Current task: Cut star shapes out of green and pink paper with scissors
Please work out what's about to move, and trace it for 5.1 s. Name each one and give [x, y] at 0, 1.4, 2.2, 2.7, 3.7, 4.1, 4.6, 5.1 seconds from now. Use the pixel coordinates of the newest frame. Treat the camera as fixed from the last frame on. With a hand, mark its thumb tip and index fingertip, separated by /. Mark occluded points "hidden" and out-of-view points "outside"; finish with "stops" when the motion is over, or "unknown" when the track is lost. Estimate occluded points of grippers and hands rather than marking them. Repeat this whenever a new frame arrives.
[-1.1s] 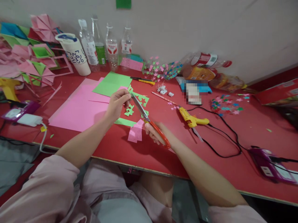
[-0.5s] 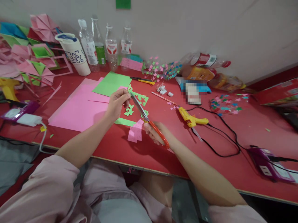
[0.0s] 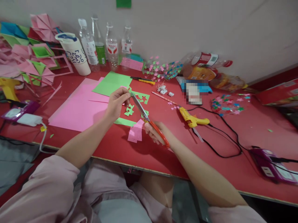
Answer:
green paper strip with star cutouts: [141, 98] [143, 92] [131, 87] stops

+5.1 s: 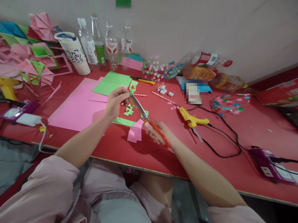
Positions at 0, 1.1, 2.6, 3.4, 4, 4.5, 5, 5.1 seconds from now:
red-handled scissors: [149, 120] [148, 120] [172, 107] [168, 108] [162, 109] [162, 110] stops
green paper strip with star cutouts: [133, 87] [136, 97] [157, 106] [155, 107] [133, 101] [131, 107] stops
left hand: [129, 94]/[128, 97] [131, 97]/[129, 97] [141, 111]/[138, 113] [141, 113]/[141, 114] [129, 104]/[132, 103] [142, 124]/[136, 120] stops
right hand: [142, 121]/[148, 132] [142, 120]/[148, 132] [157, 112]/[161, 117] [155, 111]/[161, 119] [152, 113]/[154, 118] stops

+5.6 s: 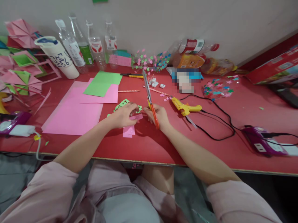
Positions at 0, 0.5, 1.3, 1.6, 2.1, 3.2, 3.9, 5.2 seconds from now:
red-handled scissors: [151, 103] [148, 105] [144, 111] stops
small pink paper strip: [136, 117] [136, 116] [121, 91] [120, 90] [119, 89] stops
left hand: [136, 119]/[137, 114] [136, 117]/[139, 112] [124, 93]/[121, 96] [122, 92]/[120, 94] [122, 91]/[120, 93] [123, 93]/[120, 95] [123, 92]/[118, 96] [122, 93]/[115, 96]
right hand: [142, 108]/[147, 112] [140, 113]/[147, 116] [136, 116]/[145, 119] [135, 119]/[147, 121] [136, 120]/[142, 124] [135, 117]/[142, 125] stops

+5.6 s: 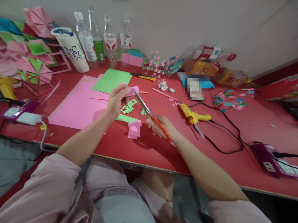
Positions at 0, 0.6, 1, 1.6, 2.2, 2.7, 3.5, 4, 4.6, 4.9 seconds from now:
left hand: [131, 89]/[129, 95] [134, 91]/[130, 98] [133, 91]/[128, 99] [134, 93]/[129, 100] [135, 93]/[130, 100] [135, 92]/[130, 100] [134, 91]/[134, 97] [133, 89]/[132, 93] [135, 91]/[135, 94] [135, 91]/[135, 94]

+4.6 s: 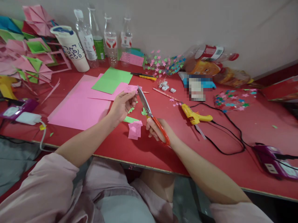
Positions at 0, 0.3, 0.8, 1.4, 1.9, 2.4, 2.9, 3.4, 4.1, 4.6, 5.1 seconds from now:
small pink paper strip: [131, 90] [131, 90] [128, 88] [129, 85] [129, 84] [130, 84] [130, 85] [129, 85] [128, 87] stops
left hand: [136, 91]/[136, 94] [136, 91]/[136, 94] [132, 91]/[131, 95] stops
right hand: [146, 117]/[149, 129] [146, 116]/[149, 129] [144, 117]/[150, 129] [145, 117]/[152, 129] [144, 118]/[152, 129] [145, 118]/[152, 129] [145, 118]/[152, 129] [144, 119]/[153, 129] [145, 119]/[151, 130] [143, 121]/[150, 130] [144, 122]/[148, 130]

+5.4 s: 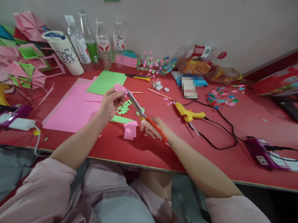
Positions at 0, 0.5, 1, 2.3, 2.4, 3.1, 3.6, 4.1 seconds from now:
small pink paper strip: [121, 89] [122, 90] [123, 91] [122, 90] [122, 88] [126, 85] stops

